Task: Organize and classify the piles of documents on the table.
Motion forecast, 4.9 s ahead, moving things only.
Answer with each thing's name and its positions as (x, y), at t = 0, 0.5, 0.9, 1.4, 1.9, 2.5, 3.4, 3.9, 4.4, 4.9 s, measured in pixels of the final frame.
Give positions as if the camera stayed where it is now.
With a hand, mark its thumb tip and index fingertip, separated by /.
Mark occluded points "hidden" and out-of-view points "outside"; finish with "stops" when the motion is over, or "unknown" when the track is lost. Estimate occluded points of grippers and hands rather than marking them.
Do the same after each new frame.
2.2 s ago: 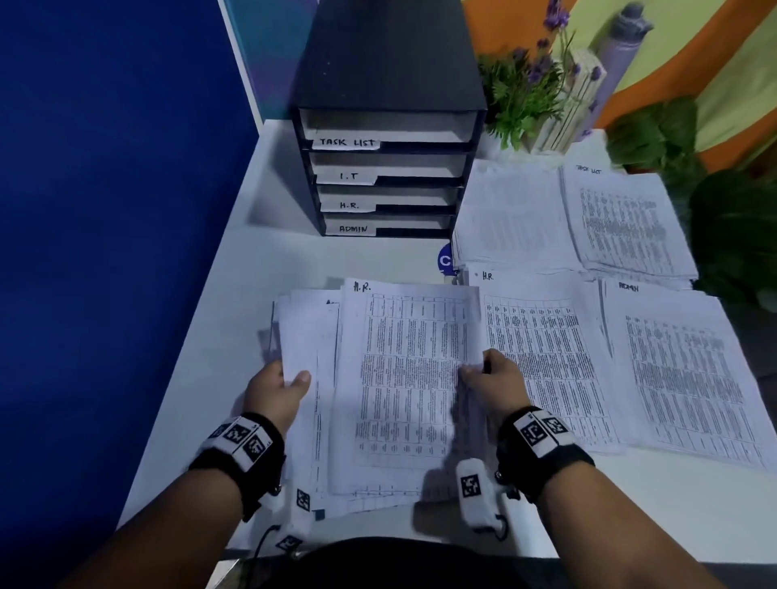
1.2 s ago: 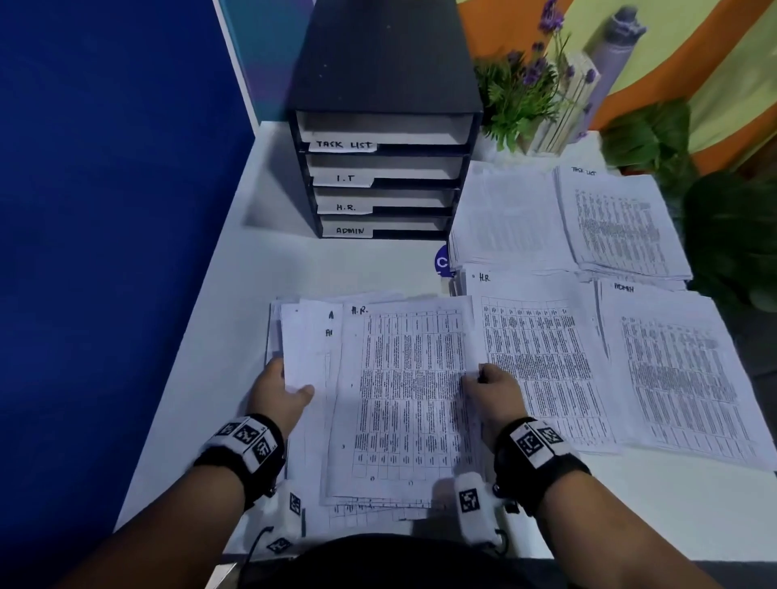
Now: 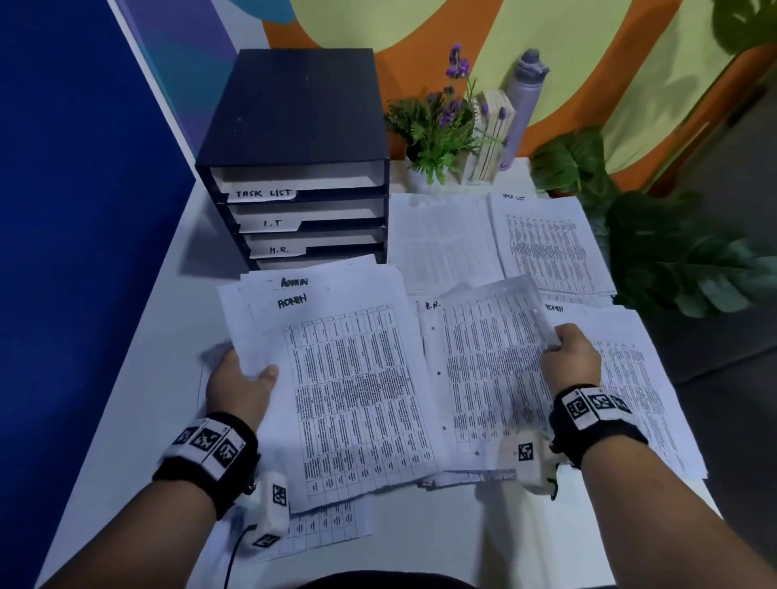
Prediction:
papers marked H.R.: (492, 370) (500, 373) (505, 373) (489, 378) (472, 384) stops
bunch of sheets marked ADMIN: (342, 383) (382, 376) (401, 401) (448, 387) (456, 375) (469, 372) (612, 384) (622, 389) (618, 396) (618, 396)
stack of papers marked ADMIN: (322, 522) (322, 522) (322, 522) (322, 522) (322, 522) (322, 522) (322, 522) (322, 522) (322, 522) (319, 432)
left hand: (271, 366)/(258, 352) (325, 361)/(323, 355) (342, 375)/(338, 367) (390, 353)/(387, 343) (397, 338)/(386, 328) (401, 340)/(389, 327) (474, 418)/(479, 378) (447, 400)/(450, 362) (250, 444)/(214, 429) (243, 441)/(231, 429)
right hand: (559, 350)/(552, 339) (509, 362)/(510, 359) (522, 366)/(539, 347) (634, 364)/(625, 362) (635, 358)/(648, 334) (538, 355)/(539, 354) (680, 365)/(674, 349) (580, 354)/(578, 333) (375, 416)/(374, 424) (378, 417)/(372, 417)

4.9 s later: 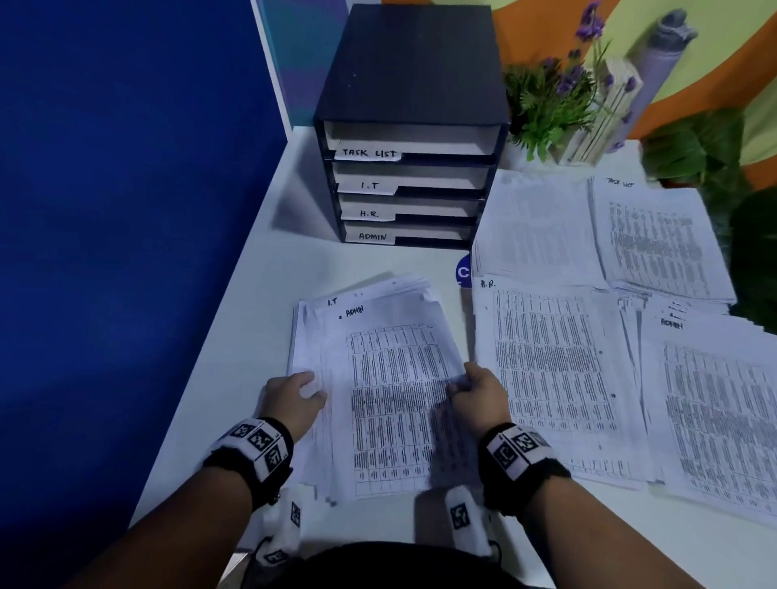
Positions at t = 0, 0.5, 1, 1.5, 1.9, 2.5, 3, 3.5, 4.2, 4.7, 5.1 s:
stack of papers marked ADMIN: (391, 395) (388, 382) (390, 384) (397, 367) (418, 359) (428, 362) (521, 346) (695, 378) (543, 367) (638, 383) (675, 408)
single sheet marked I.T: hidden hidden hidden hidden (315, 287) (325, 283) (430, 265) (489, 269) (521, 266) (560, 307) (575, 297)
left hand: (324, 391)/(311, 378) (325, 393)/(306, 360) (303, 379)/(301, 370) (310, 356)/(306, 352) (334, 350)/(327, 345) (339, 346)/(343, 337) (427, 325)/(432, 316) (481, 323)/(478, 320) (501, 321)/(499, 321) (503, 322)/(500, 317) (503, 307)/(503, 304)
right hand: (457, 390)/(450, 389) (455, 386)/(450, 379) (461, 392)/(461, 389) (475, 373)/(471, 365) (480, 374)/(477, 359) (494, 369)/(490, 358) (595, 351)/(614, 363) outside (645, 343)/(646, 350) (776, 376)/(776, 379) (736, 336)/(762, 317)

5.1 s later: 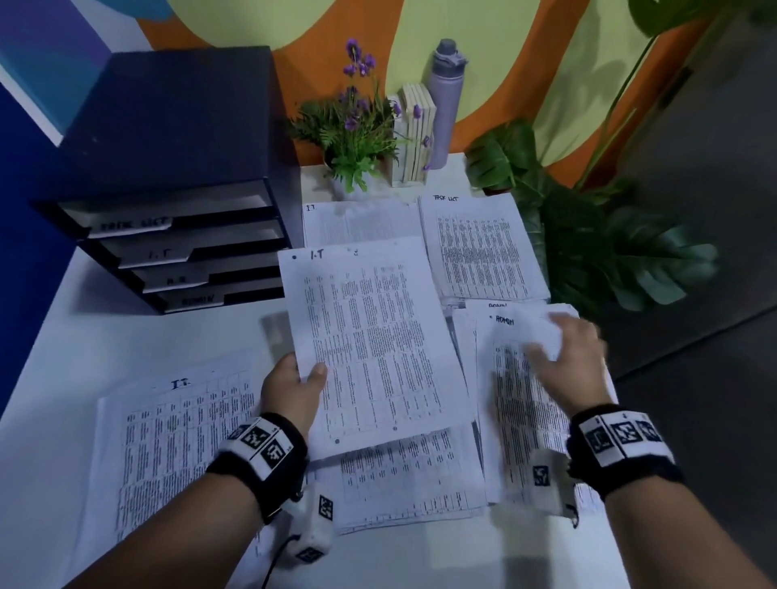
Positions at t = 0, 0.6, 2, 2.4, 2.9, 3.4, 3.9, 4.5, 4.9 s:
stack of papers marked ADMIN: (532, 401) (572, 391) stops
single sheet marked I.T: (374, 342) (392, 288) (377, 256) (377, 256) (377, 256) (377, 256) (377, 256) (377, 256) hidden
bunch of sheets marked I.T.: (170, 455) (170, 455) (215, 495) (218, 486) (243, 461) (255, 424) (268, 426) (330, 355) (405, 276)
left hand: (320, 362)/(322, 357) (215, 417)/(188, 390) (100, 491)/(110, 502) (96, 496)/(88, 496) (90, 494)/(58, 477) (151, 469)/(143, 452) (151, 461)/(151, 438) (236, 404)/(220, 366) (219, 420)/(202, 388)
right hand: (529, 343)/(550, 318) (456, 320)/(443, 312) (267, 466)/(280, 474) (271, 475)/(271, 458) (298, 451)/(295, 439) (315, 425)/(305, 401) (328, 425)/(323, 400) (407, 385)/(402, 377) (456, 318)/(457, 308)

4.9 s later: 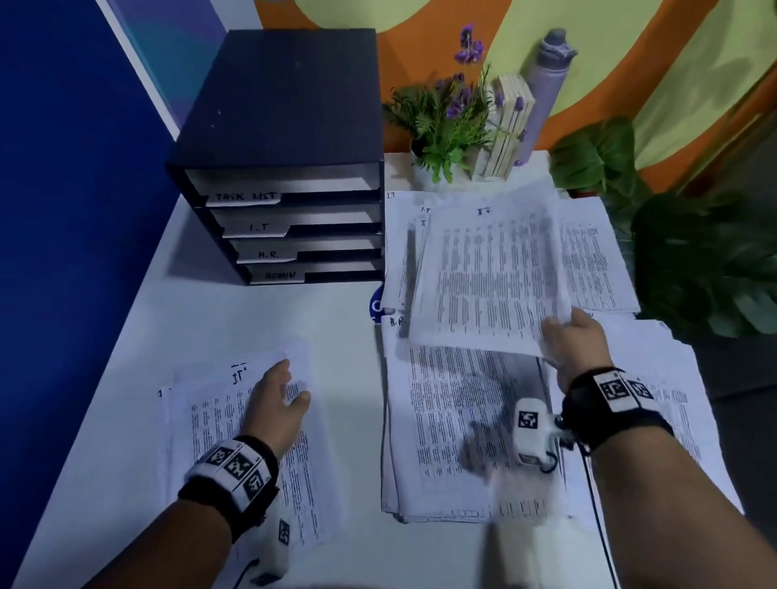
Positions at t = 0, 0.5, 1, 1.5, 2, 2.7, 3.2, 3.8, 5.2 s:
bunch of sheets marked I.T.: (488, 273) (447, 259) stops
bunch of sheets marked I.T.: (243, 437) (243, 437) (203, 498) (228, 491) (236, 478) (255, 493) (241, 470) (254, 451) (463, 298)
left hand: (304, 393)/(287, 360) (232, 460)/(189, 422) (207, 472)/(207, 439) (197, 458)/(190, 440) (216, 456)/(218, 427) (212, 486)/(169, 439) (208, 447)/(196, 433) (178, 399)/(195, 405) (392, 381)/(372, 359)
right hand: (544, 322)/(545, 312) (413, 374)/(400, 369) (326, 446)/(335, 432) (376, 437)/(381, 446) (369, 441)/(370, 440) (371, 440)/(359, 441) (351, 436)/(354, 426) (374, 421)/(374, 427) (507, 317)/(518, 293)

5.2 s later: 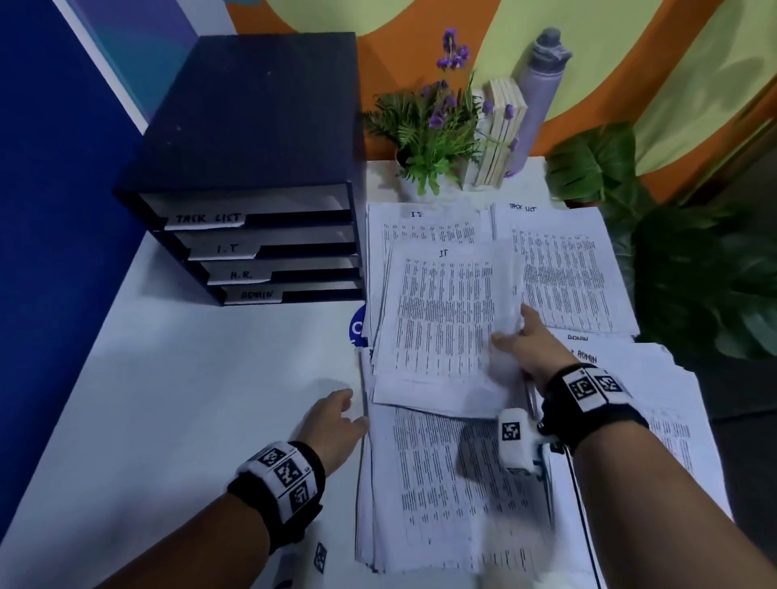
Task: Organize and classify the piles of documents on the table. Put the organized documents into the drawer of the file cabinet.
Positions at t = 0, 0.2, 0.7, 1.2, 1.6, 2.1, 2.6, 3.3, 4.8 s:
papers marked H.R.: (452, 468) (452, 468) (452, 468) (394, 480) (317, 488) (146, 479) (141, 470) (130, 468) (262, 372)
bunch of sheets marked I.T.: (444, 325) (442, 313) (426, 276) stops
left hand: (368, 414)/(350, 388) (373, 417)/(355, 391) (378, 420)/(353, 395) (360, 447)/(346, 430) (259, 452)/(256, 405) (132, 420)/(88, 382) (136, 403)/(52, 346) (40, 334)/(40, 340) (219, 415)/(224, 382)
right hand: (493, 343)/(506, 316) (507, 349)/(520, 288) (491, 367)/(492, 341) (460, 451)/(474, 420) (379, 457)/(402, 439) (289, 410)/(316, 346) (312, 400)/(274, 314) (280, 443)/(272, 395) (344, 341)/(342, 332)

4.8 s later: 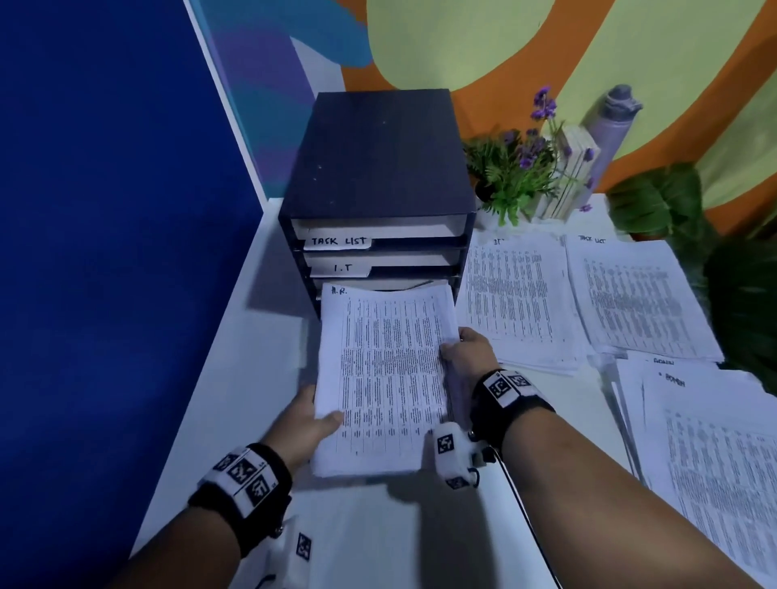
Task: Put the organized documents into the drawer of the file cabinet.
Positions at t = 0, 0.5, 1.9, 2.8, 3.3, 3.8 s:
papers marked H.R.: (386, 376) (388, 318) (386, 289) stops
stack of papers marked ADMIN: (710, 455) (710, 455) (710, 455) (601, 487) (494, 405) (422, 394)
left hand: (347, 413)/(341, 386) (348, 343)/(344, 326) (448, 391)/(435, 372) (579, 431)/(580, 431) (460, 403)/(446, 368) (371, 372)/(344, 339)
right hand: (449, 354)/(444, 346) (439, 339)/(445, 334) (635, 405)/(635, 390) (708, 503)/(736, 482) (582, 418)/(594, 381) (515, 395)/(543, 352)

